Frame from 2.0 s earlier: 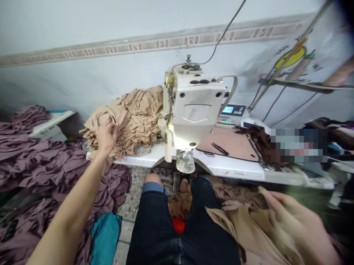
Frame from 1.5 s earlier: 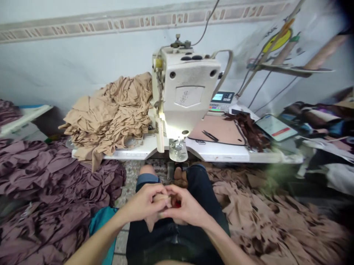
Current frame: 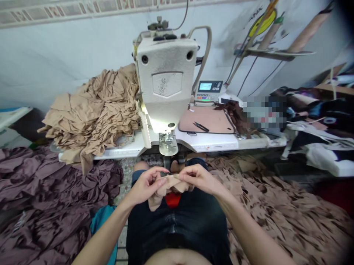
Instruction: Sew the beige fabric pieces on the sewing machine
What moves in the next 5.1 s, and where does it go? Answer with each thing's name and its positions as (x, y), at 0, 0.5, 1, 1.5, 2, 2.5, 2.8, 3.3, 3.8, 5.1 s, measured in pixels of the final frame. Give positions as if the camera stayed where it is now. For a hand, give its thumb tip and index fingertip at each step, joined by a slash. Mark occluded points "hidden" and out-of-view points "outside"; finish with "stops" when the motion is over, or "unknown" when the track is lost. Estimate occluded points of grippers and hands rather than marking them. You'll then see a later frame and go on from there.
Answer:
beige fabric piece: (169, 187) (169, 176) (170, 171) (169, 159) (165, 162) (158, 162) (168, 188) (177, 197) (173, 179) (173, 166)
left hand: (166, 179)/(169, 173) (161, 164)/(165, 167) (161, 152)/(160, 159) (161, 140)/(156, 141) (153, 150)/(152, 158) (150, 152)/(150, 159) (157, 173)/(155, 175) (171, 186)/(168, 190) (161, 166)/(166, 168) (152, 147)/(153, 148)
right hand: (177, 176)/(180, 185) (176, 163)/(174, 169) (177, 150)/(176, 157) (179, 140)/(180, 148) (187, 153)/(186, 156) (155, 164)/(152, 164) (163, 184)/(179, 191) (178, 185)/(182, 191) (178, 162)/(180, 171) (187, 159)/(192, 171)

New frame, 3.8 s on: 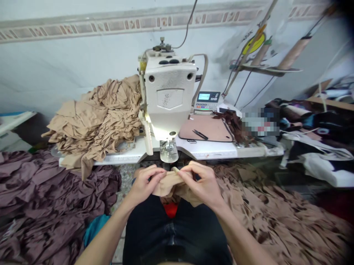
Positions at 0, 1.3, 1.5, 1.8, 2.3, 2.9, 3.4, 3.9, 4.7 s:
beige fabric piece: (174, 186) (173, 173) (182, 181) (179, 176) (228, 200) (233, 195) stops
beige fabric piece: hidden hidden hidden (75, 127) (95, 150) (170, 201) (173, 194) (171, 185) (171, 166)
left hand: (162, 173)/(167, 175) (154, 154)/(154, 154) (130, 156)/(130, 154) (89, 131)/(90, 127) (119, 150)/(120, 149) (165, 207)/(163, 212) (167, 182)/(167, 181) (161, 170)/(165, 174) (164, 147)/(158, 146)
right hand: (179, 169)/(181, 178) (188, 167)/(193, 179) (202, 179)/(205, 190) (197, 179)/(197, 188) (234, 174)/(237, 177) (168, 207)/(169, 208) (179, 183)/(181, 189) (179, 168)/(180, 174) (182, 147)/(182, 152)

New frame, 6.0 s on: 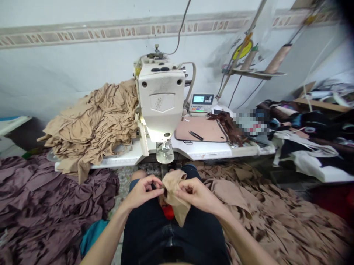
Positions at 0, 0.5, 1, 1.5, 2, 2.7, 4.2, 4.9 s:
beige fabric piece: (176, 194) (173, 206) (164, 190) (168, 177) (170, 170) (176, 179) (216, 192) (216, 192)
beige fabric piece: hidden hidden hidden hidden hidden hidden (151, 193) (170, 201)
left hand: (164, 191)/(164, 187) (167, 194)/(165, 197) (158, 175)/(162, 177) (159, 158)/(155, 163) (159, 147)/(155, 147) (94, 149)/(94, 147) (148, 177)/(152, 174) (162, 193)/(159, 200)
right hand: (172, 192)/(187, 201) (177, 192)/(180, 198) (176, 173)/(176, 181) (176, 156)/(177, 162) (177, 150)/(178, 154) (196, 178)/(196, 185) (165, 199)/(164, 198) (167, 197)/(167, 189)

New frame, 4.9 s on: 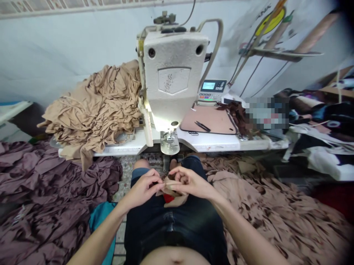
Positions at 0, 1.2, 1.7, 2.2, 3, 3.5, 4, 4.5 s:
beige fabric piece: (173, 191) (168, 174) (172, 167) (173, 158) (165, 167) (176, 209) (171, 186) (172, 171)
left hand: (164, 184)/(162, 190) (161, 155)/(164, 161) (164, 142)/(158, 141) (165, 137)/(159, 136) (155, 157)/(156, 160) (179, 195)/(177, 196) (163, 172)/(168, 168) (164, 153)/(162, 158)
right hand: (170, 188)/(169, 180) (177, 153)/(178, 161) (179, 143)/(182, 151) (181, 140)/(183, 149) (170, 165)/(170, 172) (174, 198)/(181, 207) (178, 170)/(179, 179) (179, 151)/(180, 157)

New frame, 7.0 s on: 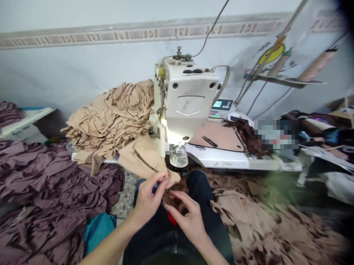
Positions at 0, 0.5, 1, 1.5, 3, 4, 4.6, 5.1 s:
beige fabric piece: (145, 160) (180, 198) (182, 208) (179, 193) (186, 172) (189, 199) (188, 207) (182, 191)
left hand: (164, 178)/(167, 175) (171, 201)/(170, 201) (176, 196)/(172, 200) (171, 181)/(175, 182) (171, 151)/(166, 152) (172, 191)/(170, 191) (175, 194)/(175, 193) (171, 177)/(174, 181)
right hand: (167, 202)/(169, 197) (177, 198)/(180, 200) (180, 199)/(182, 202) (186, 181)/(188, 190) (193, 156)/(193, 164) (179, 201)/(185, 210) (184, 195)/(184, 200) (188, 177)/(187, 185)

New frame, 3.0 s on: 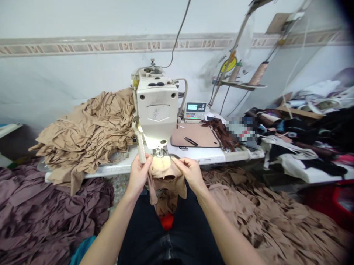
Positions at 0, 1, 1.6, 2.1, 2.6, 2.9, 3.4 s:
beige fabric piece: (166, 175) (171, 201) (171, 208) (163, 194) (163, 184) (165, 178) (164, 177)
left hand: (153, 157)/(149, 158) (158, 196)/(157, 196) (161, 198)/(162, 198) (156, 182)/(159, 186) (156, 165)/(151, 167) (156, 157)/(152, 157) (152, 156)/(150, 158)
right hand: (174, 159)/(176, 166) (164, 205)/(171, 213) (169, 198)/(171, 203) (170, 180)/(171, 187) (168, 163)/(173, 170) (172, 156)/(177, 165) (177, 163)/(183, 175)

